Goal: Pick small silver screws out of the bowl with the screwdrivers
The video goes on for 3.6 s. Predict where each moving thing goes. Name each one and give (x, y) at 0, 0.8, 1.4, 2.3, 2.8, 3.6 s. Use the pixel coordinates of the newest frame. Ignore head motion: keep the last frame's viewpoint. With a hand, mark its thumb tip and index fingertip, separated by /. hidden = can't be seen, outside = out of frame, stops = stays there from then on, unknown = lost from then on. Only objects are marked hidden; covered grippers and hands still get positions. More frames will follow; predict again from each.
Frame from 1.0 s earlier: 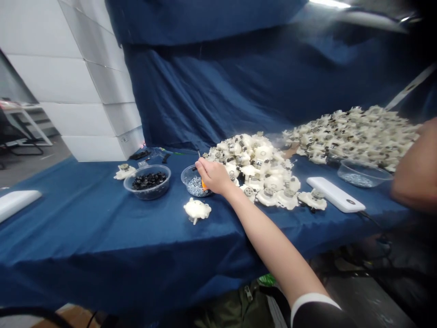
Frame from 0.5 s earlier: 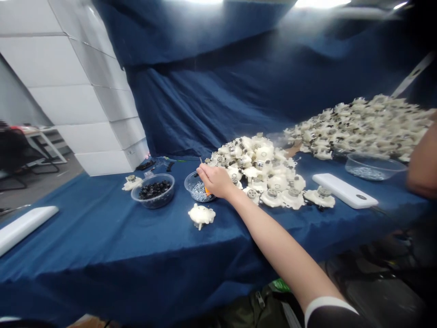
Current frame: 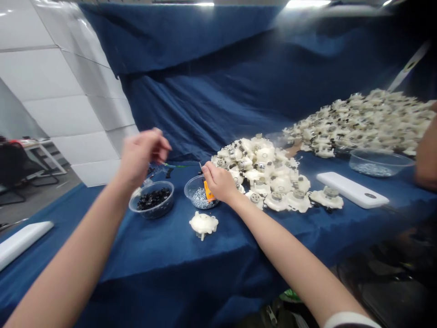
right hand: (203, 168)/(204, 176) (201, 172)/(205, 180) (199, 177)/(202, 183) (199, 176)/(199, 172) stops

